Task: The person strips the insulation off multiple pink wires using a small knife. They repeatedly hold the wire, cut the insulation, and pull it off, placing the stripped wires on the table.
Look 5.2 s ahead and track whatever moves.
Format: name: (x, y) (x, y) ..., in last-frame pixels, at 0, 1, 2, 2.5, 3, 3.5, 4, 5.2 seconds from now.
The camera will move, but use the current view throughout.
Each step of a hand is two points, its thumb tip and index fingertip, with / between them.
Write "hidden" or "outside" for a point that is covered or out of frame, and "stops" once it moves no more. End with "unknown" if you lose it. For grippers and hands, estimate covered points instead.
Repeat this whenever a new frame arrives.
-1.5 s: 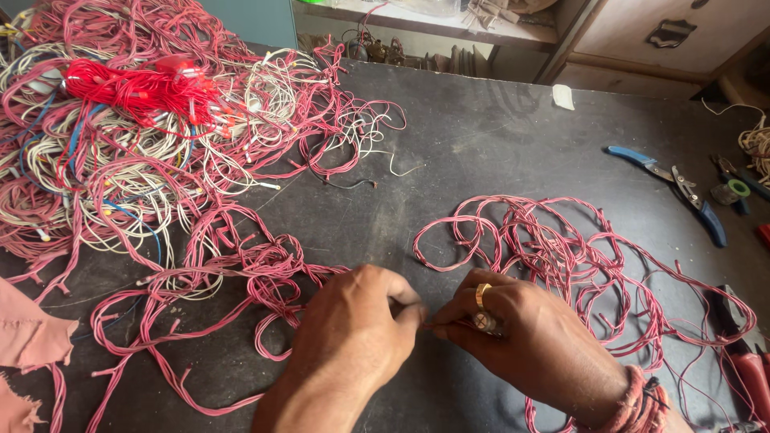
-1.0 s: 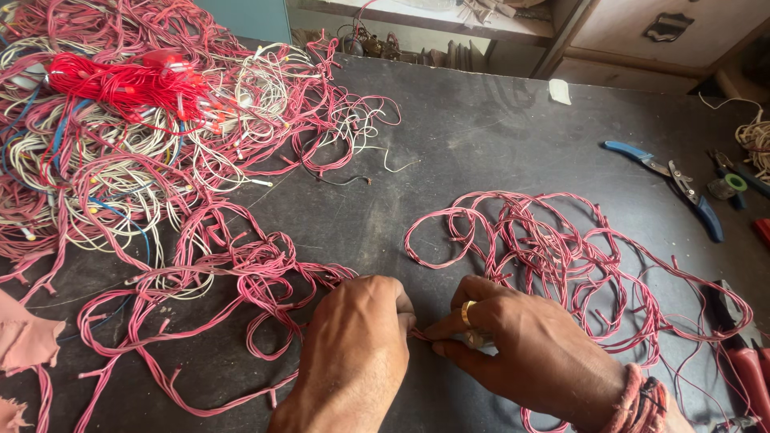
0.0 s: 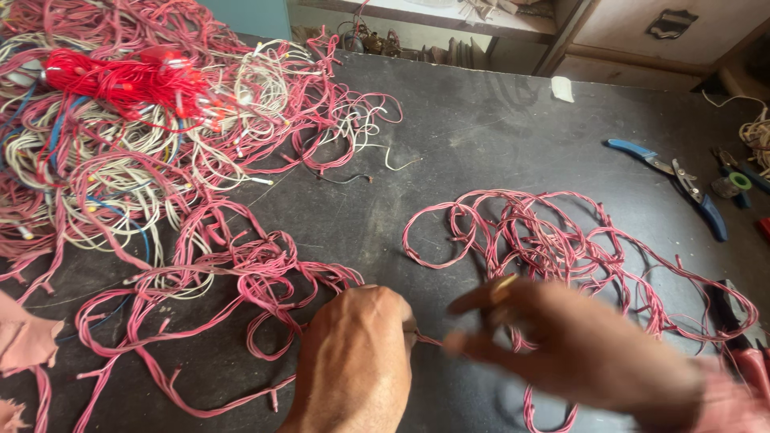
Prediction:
small knife-like tool with clear handle: (491, 318) (514, 296) (506, 299) stops
left hand: (403, 331)/(402, 330) (403, 313)/(399, 329) (402, 315)/(397, 332) (405, 308)/(404, 320) (397, 317)/(395, 328) stops
right hand: (468, 338)/(454, 317) (593, 260)/(553, 295) (577, 265)/(535, 298) (582, 261)/(539, 295) (585, 256)/(540, 291) (577, 263)/(535, 296) (576, 261)/(535, 297) (572, 266)/(529, 295)

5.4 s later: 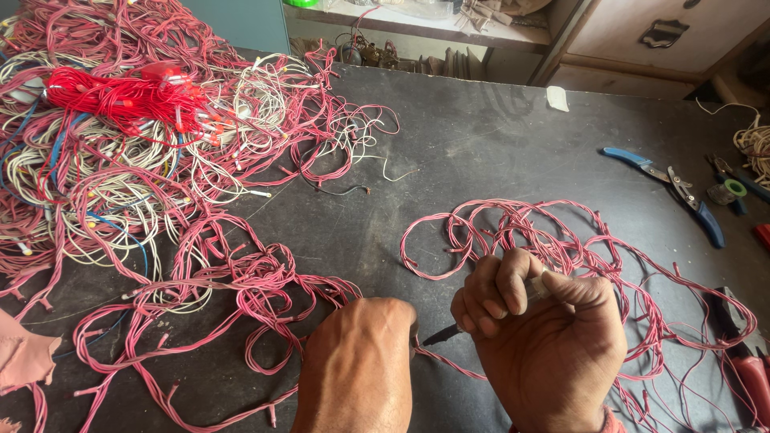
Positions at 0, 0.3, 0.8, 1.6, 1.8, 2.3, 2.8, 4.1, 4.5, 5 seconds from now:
small knife-like tool with clear handle: (496, 308) (496, 308) (496, 307) (508, 306) (549, 280) (469, 335) (522, 312) (485, 320) (482, 322) (501, 308)
long twisted pink wire: (425, 351) (426, 351) (428, 351) (429, 353) (425, 355) (420, 345) (432, 319) (408, 308) (406, 308) (382, 287)
left hand: (395, 328)/(394, 338) (397, 329)/(396, 333) (396, 325)/(395, 335) (392, 332)/(398, 327) (387, 331)/(395, 327) (382, 322)/(386, 325) (414, 329)/(397, 278) (355, 292)/(356, 269) (370, 298)/(371, 277) (156, 174)/(174, 170)
right hand: (562, 275)/(521, 305) (566, 276)/(523, 307) (562, 277)/(523, 308) (456, 320)/(459, 320) (605, 213)/(571, 229) (446, 367)/(453, 345) (481, 338)/(489, 327) (442, 325)/(449, 316) (437, 321)/(431, 304) (465, 314)/(463, 302)

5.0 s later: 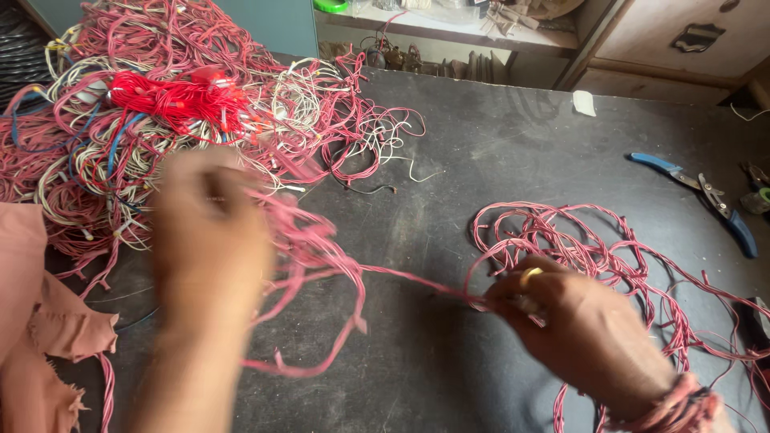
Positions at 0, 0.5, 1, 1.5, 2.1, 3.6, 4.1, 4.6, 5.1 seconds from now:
small knife-like tool with clear handle: (529, 304) (565, 283) (590, 281) (629, 272) (541, 317) (538, 293) (539, 293) (549, 284) (550, 285)
long twisted pink wire: (415, 278) (403, 268) (431, 264) (423, 290) (419, 296) (442, 283) (442, 294) (453, 286) (464, 279)
left hand: (221, 167)/(234, 164) (59, 121)/(55, 95) (377, 285)/(372, 260) (331, 277)/(330, 269) (314, 283)/(312, 272) (424, 296)/(415, 241) (429, 305)/(425, 254) (440, 300)/(445, 288) (454, 288)/(449, 285)
right hand: (493, 309)/(491, 297) (519, 293)/(531, 283) (531, 295)/(525, 280) (556, 279)/(541, 268) (489, 357)/(501, 331) (474, 302)/(472, 297) (461, 299)/(455, 295) (494, 275)/(473, 268) (482, 280)/(476, 281)

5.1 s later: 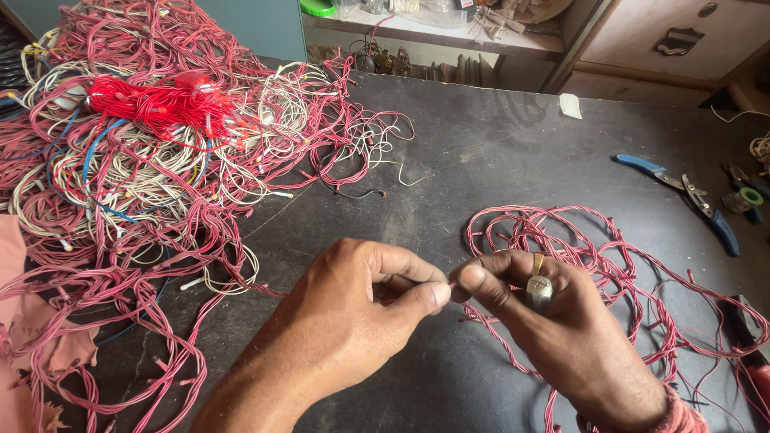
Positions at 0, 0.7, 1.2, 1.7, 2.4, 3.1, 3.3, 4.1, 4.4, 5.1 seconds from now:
small knife-like tool with clear handle: (539, 290) (538, 294) (541, 298) (542, 299) (543, 296) (583, 270) (585, 269) (508, 315) (536, 290) (554, 287)
long twisted pink wire: (454, 286) (454, 284) (456, 288) (455, 288) (445, 289) (420, 263) (417, 263) (411, 287) (420, 281) (414, 273)
left hand: (443, 296)/(438, 293) (439, 292)/(433, 295) (442, 293)/(438, 290) (436, 285)/(433, 284) (434, 285)/(431, 281) (340, 293)/(332, 244) (346, 283)/(345, 263) (382, 294)/(383, 282) (384, 291)/(383, 276) (381, 308)/(375, 252)
right hand: (472, 287)/(466, 287) (476, 291)/(455, 281) (474, 298)/(458, 283) (488, 316)/(475, 238) (473, 298)/(465, 247) (526, 277)/(523, 267) (528, 274)/(525, 265) (435, 309)/(443, 283) (462, 291)/(463, 280) (485, 284)/(484, 275)

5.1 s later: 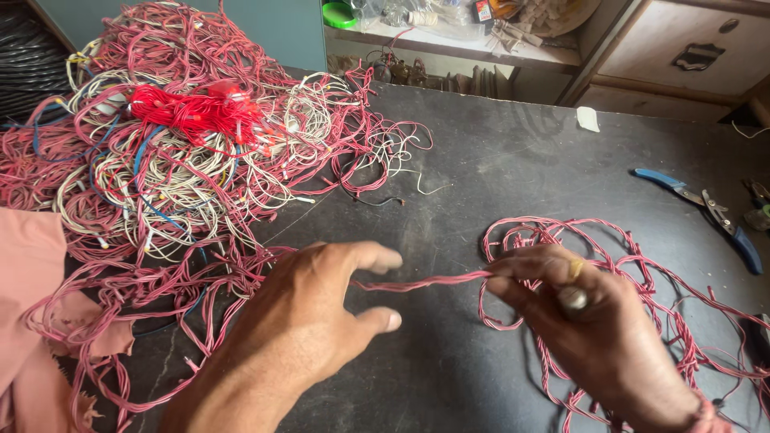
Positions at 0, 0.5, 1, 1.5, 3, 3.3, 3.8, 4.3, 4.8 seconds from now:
small knife-like tool with clear handle: (573, 301) (529, 325) (517, 326) (557, 309) (599, 280) (657, 281) (682, 274) (562, 329) (561, 307)
long twisted pink wire: (433, 281) (437, 275) (448, 293) (455, 292) (420, 269) (429, 256) (460, 252) (455, 268) (458, 281)
left hand: (400, 314)/(395, 259) (401, 301)/(398, 301) (435, 288)/(431, 282) (437, 288)/(421, 295) (296, 320)/(287, 241) (233, 310)/(243, 265) (399, 269)/(400, 257) (426, 284)/(421, 294) (441, 287)/(429, 288)
right hand: (503, 295)/(502, 286) (467, 304)/(460, 256) (456, 316)/(447, 295) (496, 302)/(493, 297) (536, 269)/(538, 265) (612, 226)/(598, 245) (638, 221)/(619, 239) (479, 309)/(478, 259) (489, 308)/(492, 302)

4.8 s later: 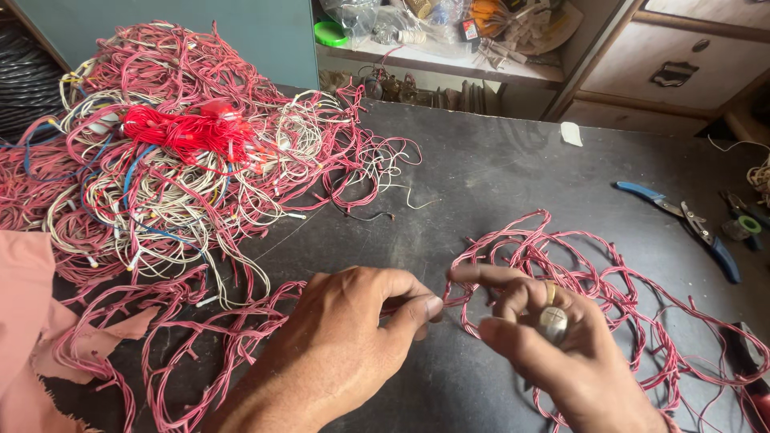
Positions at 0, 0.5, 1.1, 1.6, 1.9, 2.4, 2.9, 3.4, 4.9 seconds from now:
small knife-like tool with clear handle: (551, 325) (530, 324) (574, 303) (661, 285) (662, 287) (668, 285) (665, 271) (531, 319) (538, 322)
long twisted pink wire: (451, 301) (447, 301) (418, 288) (427, 271) (433, 274) (439, 272) (432, 247) (453, 286) (449, 307)
left hand: (434, 306)/(423, 307) (427, 297)/(419, 310) (342, 334)/(334, 287) (274, 312)/(282, 288) (274, 270)/(273, 232) (385, 292)/(385, 254) (396, 291)/(393, 283) (437, 299)/(426, 304) (446, 290)/(438, 287)
right hand: (482, 326)/(485, 320) (463, 323)/(458, 309) (517, 295)/(512, 290) (613, 234)/(600, 250) (622, 235)/(602, 252) (634, 234)/(604, 247) (601, 246)/(620, 233) (470, 303)/(472, 287) (464, 317)/(464, 297)

